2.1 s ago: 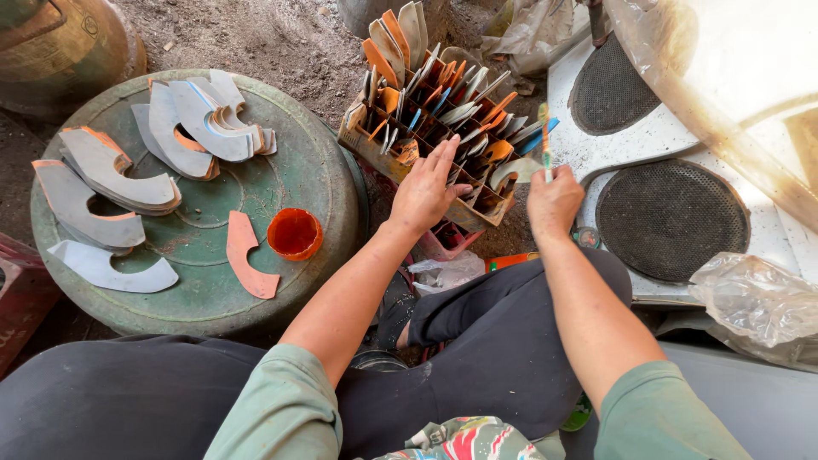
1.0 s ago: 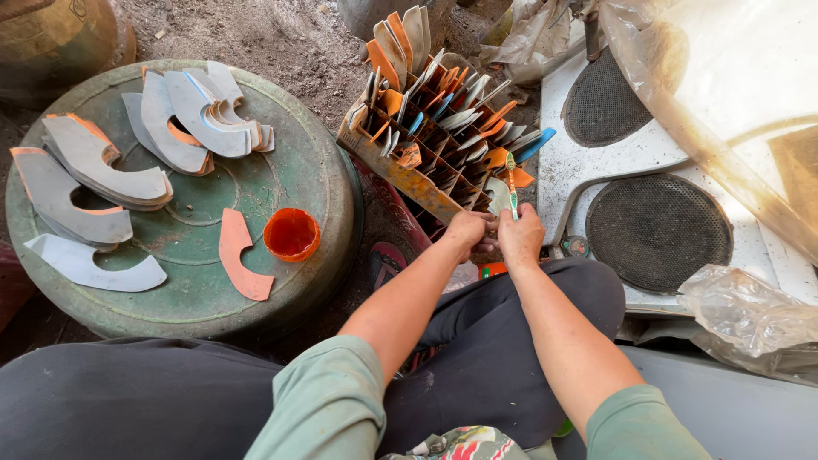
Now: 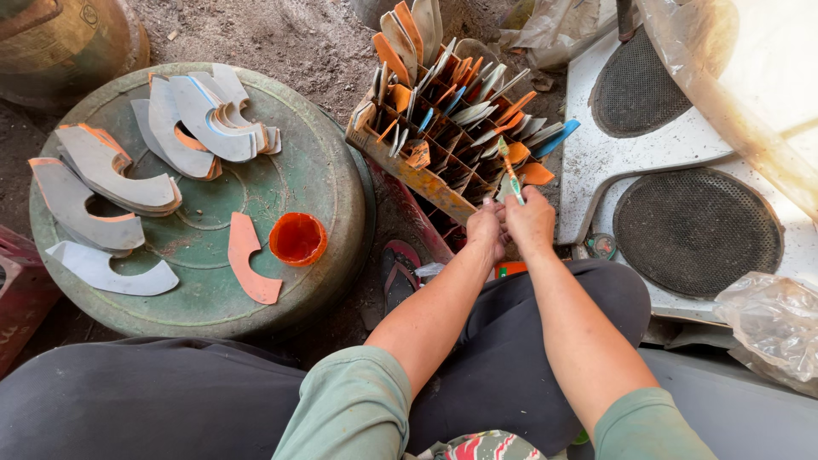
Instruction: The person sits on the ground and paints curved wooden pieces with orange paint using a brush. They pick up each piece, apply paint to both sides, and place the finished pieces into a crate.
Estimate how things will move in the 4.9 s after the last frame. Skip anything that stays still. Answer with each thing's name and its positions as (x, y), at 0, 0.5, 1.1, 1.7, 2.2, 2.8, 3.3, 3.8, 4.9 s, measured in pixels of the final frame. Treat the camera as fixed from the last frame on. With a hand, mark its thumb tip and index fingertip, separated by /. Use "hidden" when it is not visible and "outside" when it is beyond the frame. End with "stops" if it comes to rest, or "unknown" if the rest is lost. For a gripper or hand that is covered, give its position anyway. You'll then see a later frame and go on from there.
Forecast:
paint-stained green and white toothbrush: (511, 174) (510, 166) (505, 169) (512, 169) (527, 163) (589, 142) (596, 132) hidden (269, 188)
orange curved wooden piece: (239, 261) (239, 261) (239, 261) (239, 261) (239, 261) (239, 261) (239, 261) (239, 261) (205, 279)
grey curved wooden piece: (506, 190) (501, 189) (502, 184) (504, 178) (505, 177) (505, 179) (503, 181) (479, 197) (479, 197)
left hand: (488, 197)/(504, 204) (481, 205)/(495, 210) (505, 213)/(491, 183) (503, 205)/(513, 176) (504, 200)/(516, 181) (509, 204)/(521, 179) (497, 204)/(508, 155) outside (205, 267)/(174, 266)
right hand: (510, 196)/(515, 198) (505, 187)/(517, 189) (504, 188)/(516, 192) (513, 188)/(516, 183) (516, 188)/(521, 193) (566, 167)/(575, 173) (575, 152)/(577, 162) (513, 160)/(507, 176) (302, 197)/(305, 200)

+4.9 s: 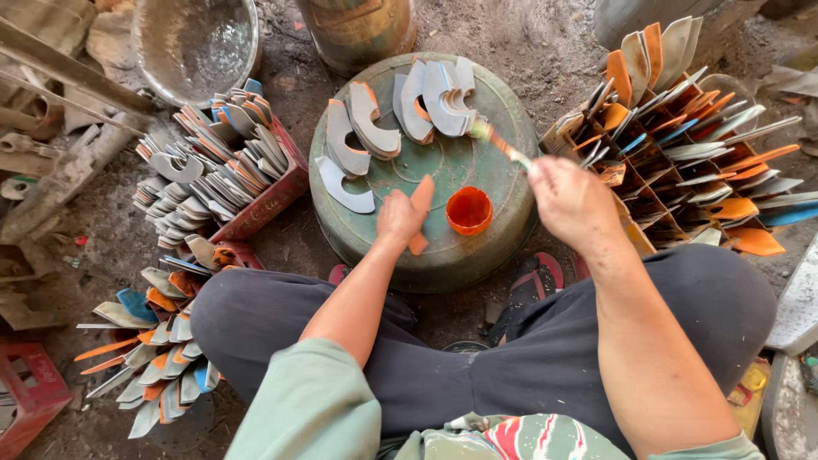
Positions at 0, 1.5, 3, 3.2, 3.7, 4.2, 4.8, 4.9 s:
paint-stained green and white toothbrush: (510, 152) (508, 205) (514, 204) (511, 194) (525, 178) (517, 168) (504, 174) (500, 174)
orange curved wooden piece: (418, 212) (372, 139) (350, 121) (355, 122) (382, 136) (380, 145) (385, 154) (383, 152)
left hand: (418, 205)/(400, 196) (337, 125)/(380, 122) (320, 125)/(364, 106) (329, 128)/(358, 103) (363, 143)/(370, 103) (350, 139)/(388, 123) (357, 143)/(393, 130) (356, 142)/(390, 130)
right hand: (534, 167)/(531, 172) (535, 218)/(536, 217) (541, 203)/(534, 219) (534, 210)/(530, 216) (529, 209)/(526, 205) (539, 185)/(529, 202) (532, 188)/(519, 202) (531, 189)/(516, 200)

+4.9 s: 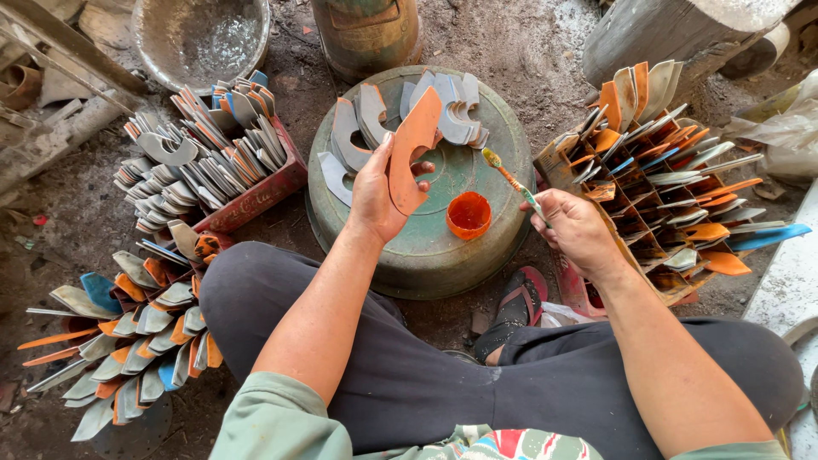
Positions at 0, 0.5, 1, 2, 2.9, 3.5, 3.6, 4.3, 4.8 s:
paint-stained green and white toothbrush: (514, 183) (515, 171) (472, 176) (476, 173) (506, 145) (491, 156) (484, 166) (479, 172) (447, 194)
orange curved wooden piece: (405, 151) (417, 157) (431, 170) (424, 165) (431, 169) (427, 170) (428, 168) (423, 162) (425, 161)
left hand: (385, 136)/(417, 130) (396, 144)/(429, 138) (409, 154)/(437, 157) (398, 150)/(428, 153) (384, 146)/(446, 158) (377, 144)/(443, 157) (377, 143)/(444, 157) (389, 143)/(436, 143) (381, 141)/(437, 143)
right hand: (543, 199)/(526, 208) (540, 190)/(522, 199) (492, 196)/(498, 194) (497, 196)/(501, 195) (519, 170)/(524, 174) (503, 183)/(508, 183) (496, 187)/(502, 186) (505, 195)/(510, 196) (476, 212)/(479, 209)

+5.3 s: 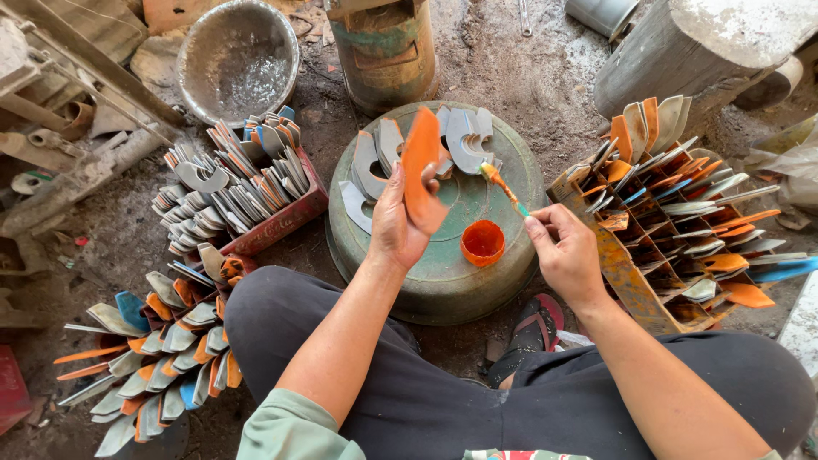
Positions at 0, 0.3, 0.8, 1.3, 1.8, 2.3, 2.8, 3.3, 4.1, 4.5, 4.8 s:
paint-stained green and white toothbrush: (510, 194) (502, 224) (489, 241) (508, 233) (500, 247) (520, 233) (545, 217) (508, 207) (504, 214) (508, 209) (541, 183)
orange curved wooden piece: (418, 169) (421, 160) (403, 161) (402, 155) (394, 149) (399, 138) (419, 145) (442, 159) (450, 180) (447, 179) (443, 180)
left hand: (393, 167)/(418, 156) (406, 167)/(419, 142) (388, 166)/(398, 141) (411, 180)/(410, 141) (348, 144)/(394, 132) (358, 136)/(391, 104) (370, 141)/(405, 109) (423, 166)/(426, 127) (449, 194)/(445, 146) (433, 192)/(431, 146) (425, 192)/(424, 144)
right hand: (528, 220)/(531, 219) (523, 232)/(525, 229) (514, 248)/(513, 248) (538, 244)/(534, 243) (527, 263)/(524, 268) (545, 249)/(535, 251) (570, 244)/(558, 252) (528, 236)/(531, 236) (530, 241)/(533, 239) (536, 231)/(540, 230) (553, 218)/(557, 222)

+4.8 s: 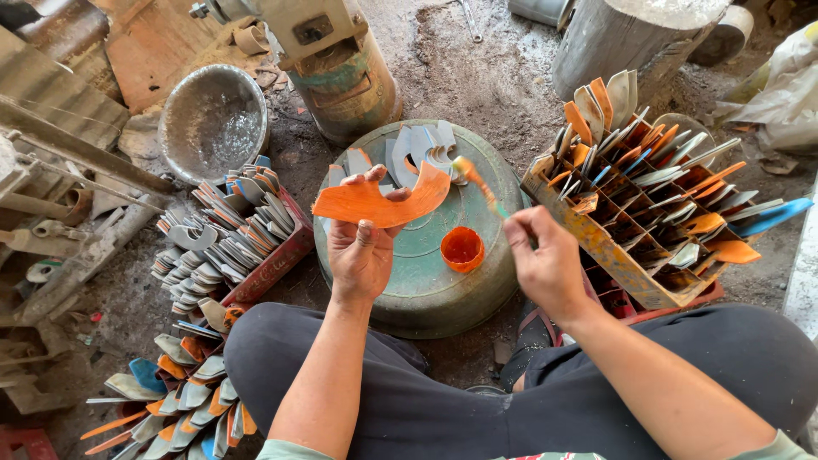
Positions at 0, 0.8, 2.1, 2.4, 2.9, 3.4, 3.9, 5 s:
paint-stained green and white toothbrush: (486, 190) (464, 210) (447, 232) (469, 205) (439, 234) (477, 188) (463, 216) (481, 202)
orange curved wooden piece: (383, 210) (382, 213) (376, 214) (374, 215) (383, 216) (387, 218) (419, 221) (439, 241)
left hand: (367, 224)/(360, 180) (363, 229)/(360, 183) (355, 228)/(351, 184) (350, 231)/(348, 186) (363, 235)/(363, 190) (361, 232)/(365, 189) (410, 213)/(412, 200) (392, 253)/(426, 197)
right hand: (504, 221)/(510, 223) (483, 234)/(490, 235) (473, 260)/(477, 258) (488, 235)/(494, 236) (468, 257)/(475, 255) (503, 224)/(508, 230) (463, 252)/(484, 224) (480, 248)/(476, 249)

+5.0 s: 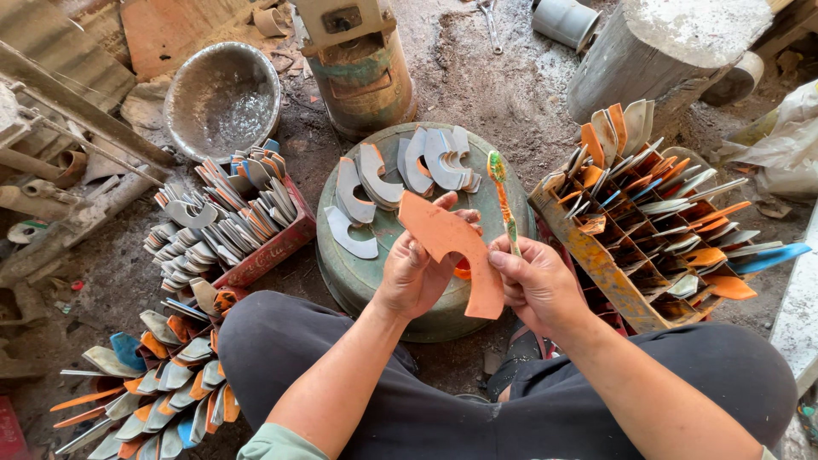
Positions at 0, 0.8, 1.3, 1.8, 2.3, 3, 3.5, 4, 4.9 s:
paint-stained green and white toothbrush: (505, 208) (487, 246) (469, 257) (493, 258) (501, 260) (498, 243) (504, 234) (505, 238) (468, 241)
orange curved wooden piece: (460, 243) (402, 200) (392, 201) (400, 184) (411, 181) (390, 199) (398, 208) (409, 218) (419, 227)
left hand: (416, 248)/(452, 197) (382, 201)/(395, 179) (375, 204)/(391, 186) (381, 188)/(395, 165) (385, 181)/(407, 157) (358, 192)/(392, 170) (365, 198)/(401, 180) (378, 205)/(410, 191) (390, 220)/(415, 196)
right hand: (498, 255)/(493, 255) (502, 252)/(511, 246) (485, 255)/(490, 254) (513, 265)/(524, 261) (516, 274)/(520, 274) (522, 256)/(518, 264) (519, 255)/(516, 261) (535, 241)/(512, 247) (484, 262)/(484, 255)

